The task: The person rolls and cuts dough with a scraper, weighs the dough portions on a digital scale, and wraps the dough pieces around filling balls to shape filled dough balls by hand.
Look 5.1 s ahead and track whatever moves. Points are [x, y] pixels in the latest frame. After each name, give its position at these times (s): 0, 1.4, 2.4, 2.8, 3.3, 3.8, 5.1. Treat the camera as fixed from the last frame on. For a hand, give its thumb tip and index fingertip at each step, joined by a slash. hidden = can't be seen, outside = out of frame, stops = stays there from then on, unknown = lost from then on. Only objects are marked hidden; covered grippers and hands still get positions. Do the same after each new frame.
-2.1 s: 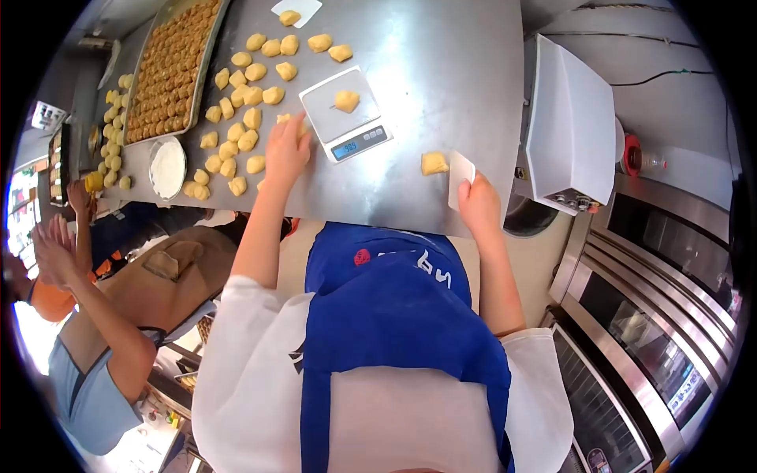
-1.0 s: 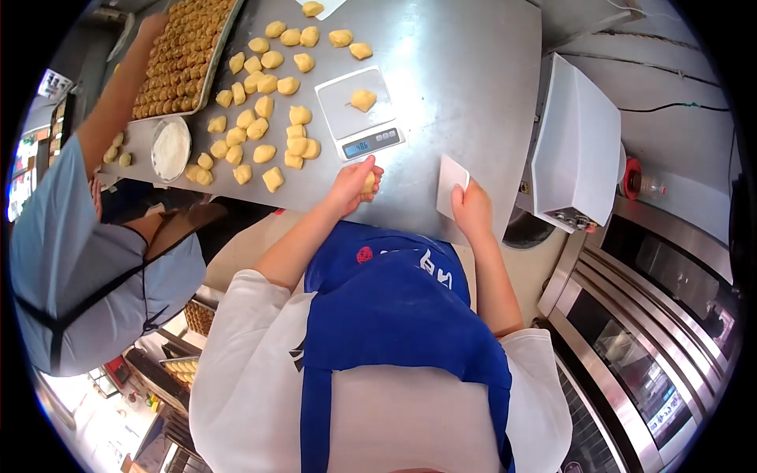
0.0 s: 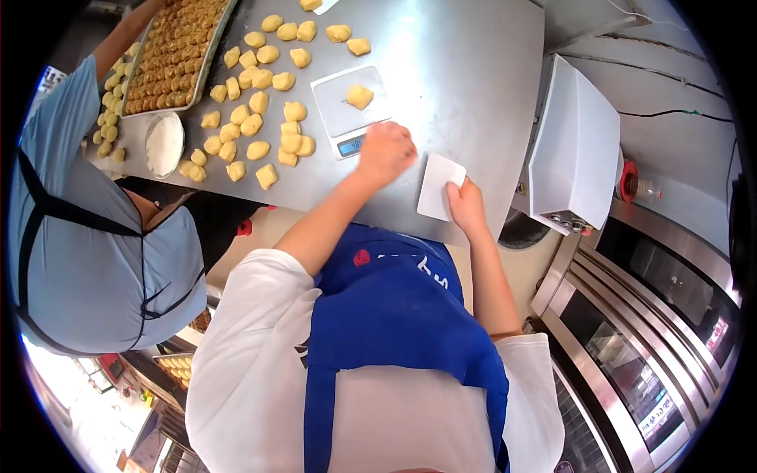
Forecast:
white plastic dough scraper: [440, 186] [457, 195] [342, 122] [332, 109] [407, 196] [400, 200] [451, 144]
small yellow dough scrap: [447, 167] [447, 167] [447, 167] [447, 167] [391, 180] [380, 181] [380, 181]
yellow dough piece: [358, 97] [358, 97] [358, 97] [358, 97] [358, 97] [358, 97] [300, 189]
left hand: [409, 152]/[410, 148] [365, 114]/[363, 92] [335, 125]/[325, 112] [330, 122]/[327, 115] [384, 185]/[384, 176] [375, 192]/[376, 178] [292, 186]/[294, 177]
right hand: [451, 183]/[450, 176] [469, 195]/[468, 190] [349, 136]/[358, 132] [338, 122]/[345, 121] [414, 192]/[414, 183] [407, 200]/[410, 195] [374, 138]/[395, 126]

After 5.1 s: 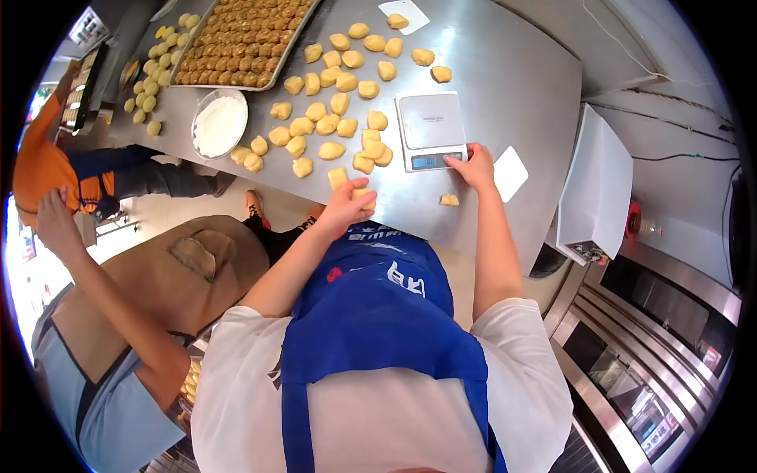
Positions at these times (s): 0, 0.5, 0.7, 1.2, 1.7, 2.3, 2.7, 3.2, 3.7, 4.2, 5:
yellow dough piece: [364, 197] [383, 181] [390, 174] stops
yellow dough piece: [303, 167] [303, 167] [303, 167] [303, 167] [303, 167] [300, 172] [238, 131] [203, 143] [177, 128] [145, 128] [172, 75]
left hand: [371, 191]/[369, 183] [415, 193]/[406, 164] [394, 199]/[375, 168] [228, 144]/[198, 141] [214, 115]/[213, 123] [198, 139]/[203, 138] [193, 150]/[195, 161] [195, 122]/[205, 125] [167, 99]/[200, 106] [143, 89]/[160, 83] [156, 67]/[170, 61]
right hand: [447, 160]/[463, 152] [447, 160]/[465, 151] [457, 163]/[474, 147] [319, 174]/[319, 139] [319, 186]/[328, 160] [301, 181]/[292, 167] [232, 136]/[233, 124] [191, 146]/[200, 122] [164, 118]/[174, 93] [132, 97]/[137, 96] [165, 45]/[173, 41]

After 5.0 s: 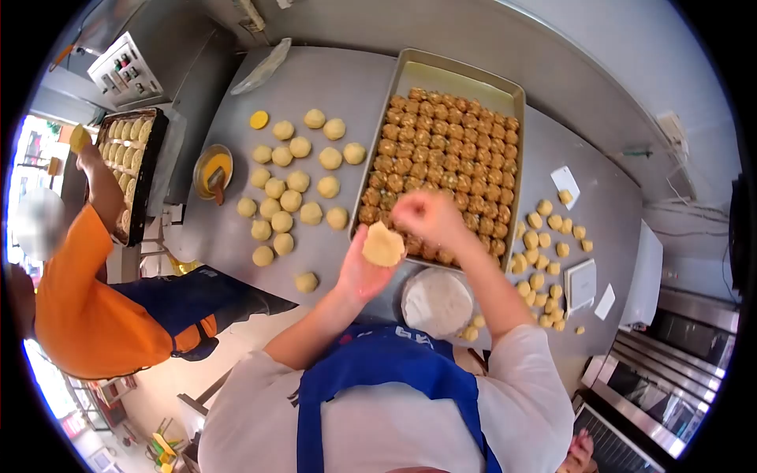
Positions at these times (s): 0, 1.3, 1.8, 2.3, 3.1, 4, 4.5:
yellow dough piece: [383, 245] [400, 271] [435, 287] [435, 298] [432, 304] [435, 315] [437, 323]
brown filling ball: hidden [407, 269] [441, 290] [439, 311] hidden hidden hidden
left hand: [349, 226]/[381, 224] [399, 263]/[410, 256] [425, 277]/[441, 275] [427, 287]/[449, 285] [426, 302]/[442, 289] [423, 318]/[430, 284] [422, 336]/[429, 292]
right hand: [398, 213]/[399, 204] [405, 277]/[421, 239] [428, 295]/[452, 275] [451, 319]/[450, 305] [450, 314]/[446, 299] [436, 340]/[422, 329] [453, 342]/[445, 322]

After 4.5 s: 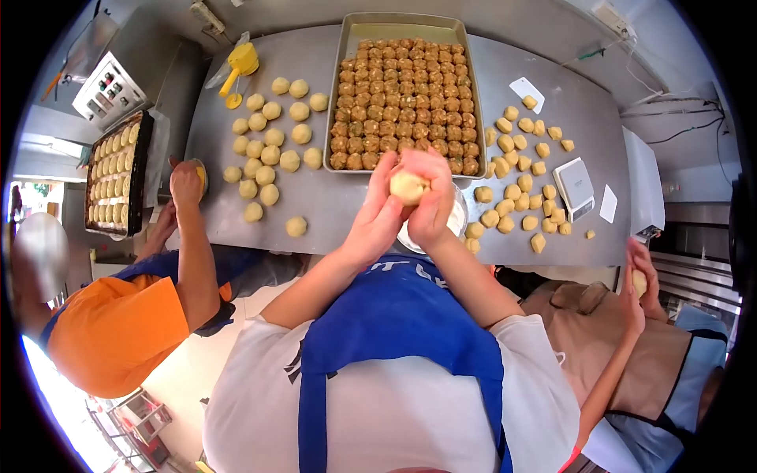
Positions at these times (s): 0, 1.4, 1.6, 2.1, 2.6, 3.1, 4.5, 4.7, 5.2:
yellow dough piece: [408, 187] [365, 191] stops
yellow dough piece: hidden [446, 223] [433, 215] [393, 230] [379, 205] [318, 144] [374, 193] [384, 181] [383, 193]
left hand: [392, 192]/[392, 158] [348, 205]/[360, 207] [371, 206]/[386, 208] [370, 172]/[421, 181] [343, 155]/[404, 166] [278, 140]/[321, 123] [369, 189]/[386, 181] [382, 179]/[395, 168] [371, 181]/[390, 170]
right hand: [423, 187]/[409, 168] [449, 226]/[457, 218] [428, 220]/[437, 209] [386, 235]/[395, 180] [365, 163]/[349, 169] [316, 137]/[319, 128] [384, 207]/[374, 171] [386, 183]/[388, 158] [388, 190]/[378, 170]

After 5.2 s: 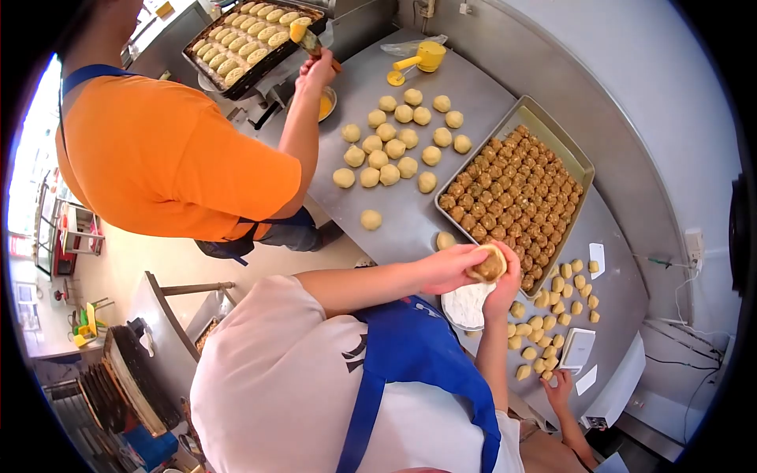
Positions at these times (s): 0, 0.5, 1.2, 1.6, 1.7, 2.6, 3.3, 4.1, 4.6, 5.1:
yellow dough piece: [486, 263] [487, 255] [488, 263] [483, 274] [482, 273] [481, 260] [411, 254] [400, 220] [393, 200] [393, 200]
yellow dough piece: hidden hidden hidden hidden hidden hidden [486, 329] [480, 337] [477, 340] [502, 295]
left hand: [486, 248]/[500, 250] [485, 260]/[497, 251] [484, 263]/[496, 245] [480, 264]/[494, 252] [482, 273]/[497, 263] [467, 229]/[496, 249] [418, 220]/[436, 245] [406, 216]/[421, 200] [425, 263]/[440, 249] [464, 265]/[463, 273]
right hand: [496, 265]/[497, 245] [493, 262]/[486, 248] [502, 267]/[494, 246] [502, 274]/[496, 251] [502, 276]/[491, 260] [508, 260]/[502, 236] [420, 262]/[430, 242] [482, 311]/[493, 305] [458, 343]/[475, 336] [476, 294]/[491, 291]

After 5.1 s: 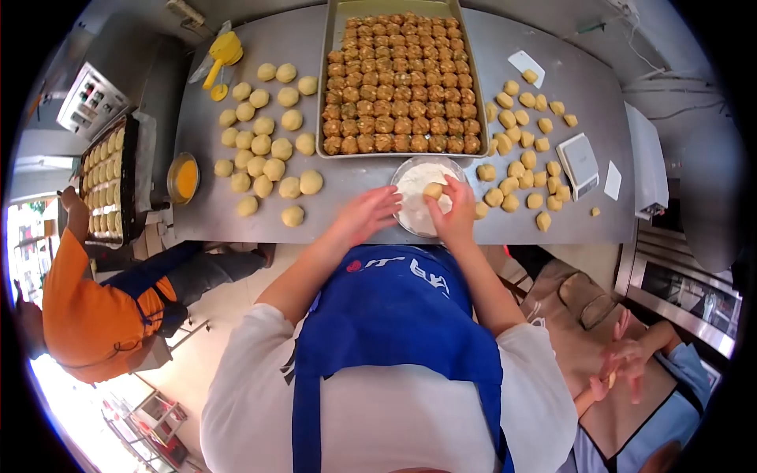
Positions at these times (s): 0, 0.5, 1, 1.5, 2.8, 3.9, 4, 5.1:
yellow dough piece: [433, 190] [399, 197] [343, 210] [298, 136] [364, 172] [394, 162] [390, 166] [379, 171]
brown filling ball: hidden hidden hidden hidden [373, 173] [392, 158] [391, 159] [386, 166]
left hand: [386, 187]/[397, 190] [359, 172]/[400, 177] [327, 157]/[360, 150] [282, 149]/[319, 131] [357, 159]/[380, 157] [375, 151]/[397, 137] [385, 156]/[404, 142] [376, 165]/[382, 135]
right hand: [423, 201]/[434, 186] [360, 223]/[358, 178] [352, 166]/[344, 169] [310, 141]/[313, 132] [370, 182]/[372, 152] [405, 154]/[394, 133] [397, 160]/[384, 146] [394, 163]/[375, 149]

